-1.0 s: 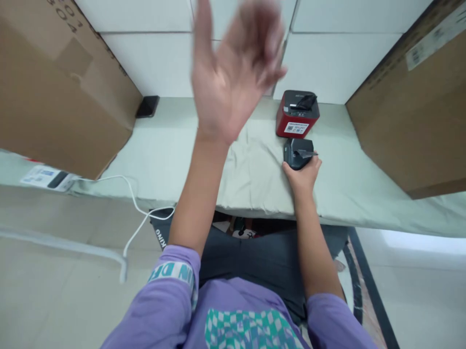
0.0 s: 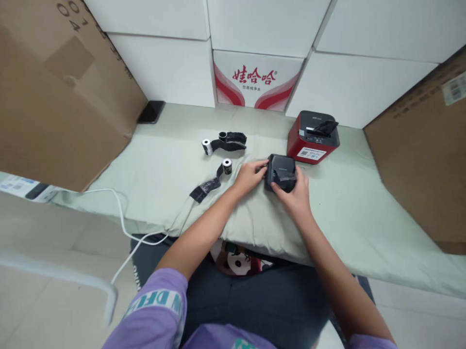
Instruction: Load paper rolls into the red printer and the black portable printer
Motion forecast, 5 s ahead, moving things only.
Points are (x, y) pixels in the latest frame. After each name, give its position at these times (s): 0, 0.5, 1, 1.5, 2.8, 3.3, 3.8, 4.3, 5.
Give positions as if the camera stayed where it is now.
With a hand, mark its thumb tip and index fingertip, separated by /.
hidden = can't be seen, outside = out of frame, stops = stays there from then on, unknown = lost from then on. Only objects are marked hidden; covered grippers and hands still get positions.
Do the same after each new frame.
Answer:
red printer: (312, 138) (312, 138) (312, 138) (315, 138) (318, 141) (320, 140) (320, 140) (303, 130) (281, 175)
black portable printer: (281, 173) (280, 174) (280, 173) (280, 173) (281, 174) (300, 178) (326, 186) stops
left hand: (265, 169)/(272, 162) (265, 168)/(269, 166) (265, 168)/(269, 166) (265, 167)/(269, 165) (272, 176)/(272, 161) (293, 196)/(296, 161) (309, 160)/(300, 146) (281, 127)/(283, 132) (260, 173)/(258, 164)
right hand: (273, 185)/(294, 165) (288, 184)/(294, 166) (318, 146)/(348, 136) (299, 152)/(346, 137) (309, 153)/(337, 143) (320, 162)/(308, 167) (345, 158)/(339, 160) (307, 151)/(306, 126) (307, 172)/(295, 162)

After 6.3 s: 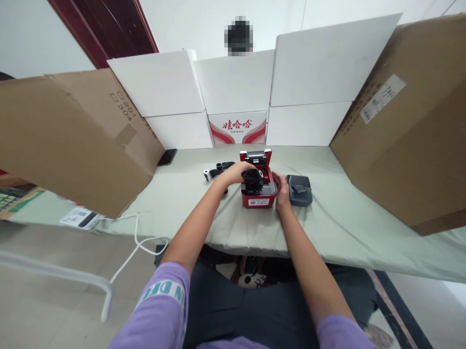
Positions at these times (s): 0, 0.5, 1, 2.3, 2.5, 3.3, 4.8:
paper roll with crinkled dark tail: (223, 186) (223, 186) (223, 186) (223, 177) (221, 152) (254, 185) hidden
black-wrapped paper roll: (252, 176) (212, 187) (183, 188) (193, 196) stops
left hand: (253, 180)/(257, 177) (214, 189)/(215, 179) (189, 182)/(180, 190) (229, 179)/(229, 174) (221, 155)/(223, 156) (256, 182)/(255, 183) (248, 181)/(241, 162)
right hand: (282, 175)/(272, 172) (281, 175)/(271, 172) (279, 175)/(270, 173) (278, 174)/(270, 173) (277, 174)/(269, 174) (277, 174)/(269, 174) (268, 177)/(268, 161)

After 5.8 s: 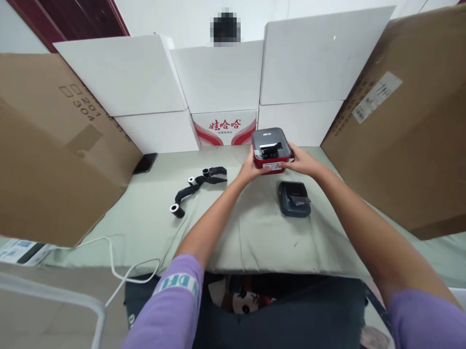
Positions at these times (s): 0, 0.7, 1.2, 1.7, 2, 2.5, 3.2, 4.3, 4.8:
red printer: (271, 150) (277, 158) stops
black portable printer: (294, 199) (295, 198) (239, 207) (237, 207) (236, 208) (235, 210) (236, 210) (213, 217) (213, 217)
white paper roll with dark tail: hidden hidden hidden hidden hidden hidden (242, 196) (202, 189) (206, 194)
left hand: (273, 172)/(254, 143) (280, 213)/(283, 186) (230, 208)/(235, 192) (228, 209)/(235, 201) (222, 215)/(237, 202) (221, 213)/(235, 202) (222, 211)/(236, 202) (224, 209)/(233, 203) (225, 207)/(232, 203)
right hand: (277, 169)/(277, 145) (309, 185)/(301, 182) (253, 191)/(245, 184) (258, 189)/(251, 184) (255, 190)/(253, 184) (262, 193)/(258, 190) (247, 198)/(245, 193) (206, 193)/(202, 181) (203, 195)/(202, 185)

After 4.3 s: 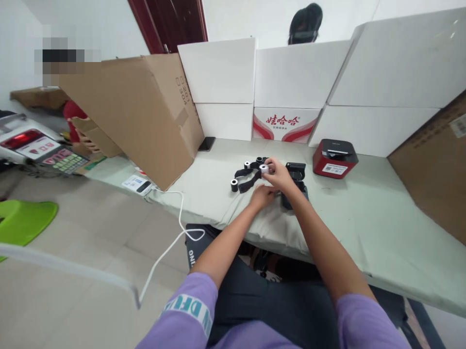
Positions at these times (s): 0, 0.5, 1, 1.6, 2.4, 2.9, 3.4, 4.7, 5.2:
black portable printer: (296, 186) (296, 186) (296, 186) (296, 186) (296, 186) (305, 193) (304, 194) (299, 196) (310, 196)
small paper roll with black tail: (247, 166) (247, 166) (246, 160) (299, 172) (299, 183) hidden hidden hidden hidden
right hand: (264, 175)/(262, 165) (256, 177)/(255, 169) (245, 162)/(244, 160) (302, 175)/(306, 169) (295, 185)/(293, 181) (301, 175)/(303, 181) (303, 177)/(303, 179) (300, 184)/(297, 180) (316, 177)/(309, 180)

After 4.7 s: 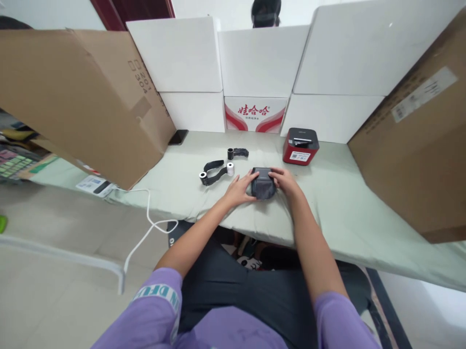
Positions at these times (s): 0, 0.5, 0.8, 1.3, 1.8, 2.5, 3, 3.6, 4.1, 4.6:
red printer: (301, 146) (301, 146) (301, 146) (302, 146) (278, 156) (268, 173) (265, 172) stops
black portable printer: (263, 183) (272, 183) (308, 186) (310, 190) stops
paper roll with crinkled dark tail: hidden hidden hidden hidden hidden hidden hidden hidden (263, 166) (264, 157)
left hand: (258, 199)/(258, 172) (265, 200)/(264, 166) (302, 208)/(301, 172) (293, 142)/(288, 142) (266, 157)/(265, 156) (254, 170)/(253, 165) (249, 169)/(251, 166) (246, 166)/(249, 163) (256, 165)/(262, 166) (257, 158)/(261, 149)
right hand: (268, 173)/(267, 169) (281, 164)/(276, 168) (319, 171)/(310, 173) (310, 150)/(310, 145) (278, 170)/(285, 152) (287, 161)/(279, 160) (278, 168)/(275, 158) (288, 163)/(279, 162) (288, 163)/(282, 165) (288, 163)/(283, 166)

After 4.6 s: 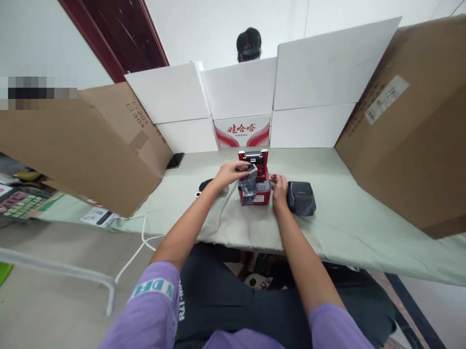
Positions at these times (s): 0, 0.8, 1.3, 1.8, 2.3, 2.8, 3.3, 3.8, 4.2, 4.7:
paper roll with crinkled dark tail: (248, 173) (206, 170) (205, 175) (210, 175) stops
white paper roll with dark tail: (224, 185) (224, 185) (224, 185) (224, 185) (224, 180) (223, 164) (229, 166) (240, 168) (248, 171) (248, 167)
left hand: (247, 172)/(249, 164) (210, 171)/(205, 170) (208, 176)/(205, 174) (211, 167)/(208, 163) (223, 181)/(223, 175) (226, 171)/(222, 162) (235, 171)/(230, 159) (245, 173)/(244, 167) (250, 176)/(252, 172) (250, 172)/(252, 165)

